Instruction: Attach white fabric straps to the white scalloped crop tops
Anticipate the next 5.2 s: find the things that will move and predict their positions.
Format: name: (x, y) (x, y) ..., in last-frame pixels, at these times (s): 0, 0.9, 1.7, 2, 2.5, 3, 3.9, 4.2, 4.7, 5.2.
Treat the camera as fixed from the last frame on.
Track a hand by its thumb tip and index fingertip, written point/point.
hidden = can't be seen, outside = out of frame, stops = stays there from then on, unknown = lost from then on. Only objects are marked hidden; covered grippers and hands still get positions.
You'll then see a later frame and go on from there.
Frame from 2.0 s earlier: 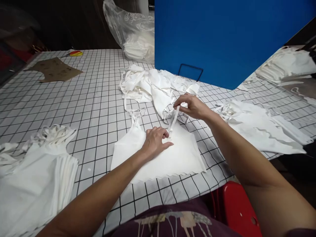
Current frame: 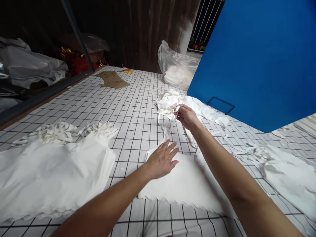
white fabric strap: (173, 121) (177, 151) (181, 138) (178, 139) (179, 137) (172, 147) (166, 154) stops
left hand: (179, 162)/(179, 150) (180, 162)/(180, 155) (177, 149)/(179, 146) (177, 146)/(175, 146) (178, 147)/(176, 150) (172, 150)/(172, 153) (168, 163)/(164, 161) stops
right hand: (176, 106)/(177, 108) (180, 157)/(184, 160) (181, 135)/(177, 138) (178, 140)/(172, 140) (179, 138)/(174, 132) (173, 149)/(169, 144) (168, 158)/(168, 158) stops

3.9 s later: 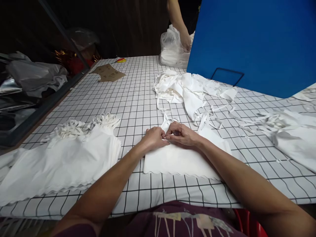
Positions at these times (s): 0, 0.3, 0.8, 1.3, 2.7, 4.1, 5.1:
white fabric strap: (165, 135) (166, 135) (167, 135) (165, 135) (166, 135) (171, 128) (164, 112)
left hand: (169, 143)/(164, 141) (169, 142)/(163, 142) (168, 143)/(164, 142) (169, 143)/(162, 141) (169, 143)/(163, 141) (170, 144)/(165, 141) (175, 141)/(177, 127)
right hand: (167, 137)/(168, 138) (168, 138)/(168, 138) (169, 139)/(168, 139) (167, 137)/(168, 138) (168, 138)/(168, 139) (175, 118)/(173, 119) (170, 109)/(169, 108)

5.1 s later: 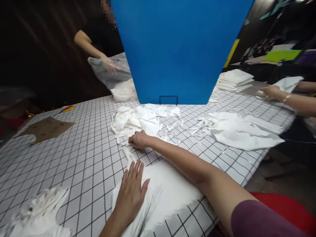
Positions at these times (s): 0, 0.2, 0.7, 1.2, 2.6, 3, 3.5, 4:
white scalloped crop top: (239, 130) (239, 130) (239, 131) (226, 136) (160, 169) (161, 167) (161, 167) (165, 161)
white scalloped crop top: hidden hidden hidden hidden (243, 127) (252, 159) stops
left hand: (147, 180)/(144, 163) (147, 180)/(144, 163) (145, 178)/(143, 163) (200, 148)/(181, 126) (138, 161)/(134, 163) (140, 186)/(140, 172) (130, 151)/(134, 156) (144, 172)/(143, 171)
right hand: (132, 146)/(131, 145) (148, 167)/(142, 152) (188, 127)/(188, 122) outside/(224, 11) (260, 95)/(255, 96) (185, 185)/(181, 172) (186, 164)/(182, 154) (190, 143)/(189, 144)

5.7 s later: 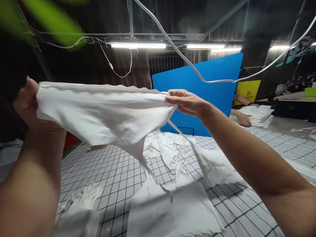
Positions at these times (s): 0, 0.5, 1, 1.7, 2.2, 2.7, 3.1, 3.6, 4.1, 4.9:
white scalloped crop top: (109, 115) (111, 131) (113, 143) (162, 154) (157, 157) (159, 155) (145, 153) (156, 149) (154, 151) (146, 145)
white scalloped crop top: (217, 166) (197, 183) (225, 168) stops
right hand: (167, 96)/(168, 99) (164, 212)/(160, 198) (208, 128)/(212, 126) (187, 142)/(182, 145) (211, 138)/(203, 139) (183, 133)/(184, 138) (162, 152)/(157, 158) (172, 140)/(171, 144) (214, 137)/(200, 138) (200, 155)/(197, 159)

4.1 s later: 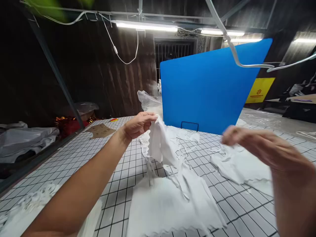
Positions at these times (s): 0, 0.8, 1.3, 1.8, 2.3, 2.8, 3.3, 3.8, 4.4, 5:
white scalloped crop top: (161, 144) (150, 138) (155, 140) (155, 145) (170, 186) (170, 198) (173, 196) (173, 198) (176, 196) (168, 192)
left hand: (161, 117)/(159, 121) (115, 101)/(110, 107) (120, 101)/(118, 109) (126, 141)/(127, 135) (131, 204)/(138, 201) (137, 192)/(133, 196) (139, 185)/(133, 189) (137, 189)/(133, 192) (152, 183)/(151, 179) (199, 180)/(195, 169)
right hand: (234, 134)/(215, 134) (210, 152)/(206, 156) (186, 119)/(188, 114) (191, 141)/(193, 138) (214, 200)/(212, 198) (205, 194)/(214, 200) (209, 188)/(213, 195) (213, 195)/(216, 200) (203, 182)/(201, 177) (181, 152)/(182, 151)

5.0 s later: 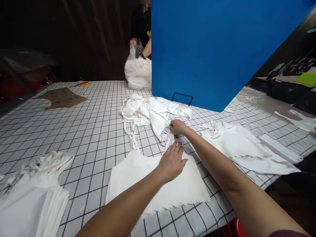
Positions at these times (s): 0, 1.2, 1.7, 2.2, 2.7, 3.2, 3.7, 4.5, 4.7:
white fabric strap: (170, 135) (180, 149) (198, 167) (181, 146) (182, 149) (178, 145) (180, 145) (184, 150) (185, 151)
left hand: (188, 159)/(184, 147) (186, 159)/(187, 144) (188, 160)/(185, 143) (189, 160)/(186, 143) (189, 161)/(186, 141) (187, 160)/(184, 137) (190, 162)/(187, 137) (180, 151)/(183, 155) (186, 160)/(182, 159)
right hand: (170, 129)/(172, 128) (180, 155)/(188, 162) (229, 203)/(223, 212) (187, 136)/(190, 143) (189, 152)/(192, 157) (231, 187)/(228, 196) (180, 151)/(183, 154) (184, 152)/(183, 155) (185, 152)/(184, 154)

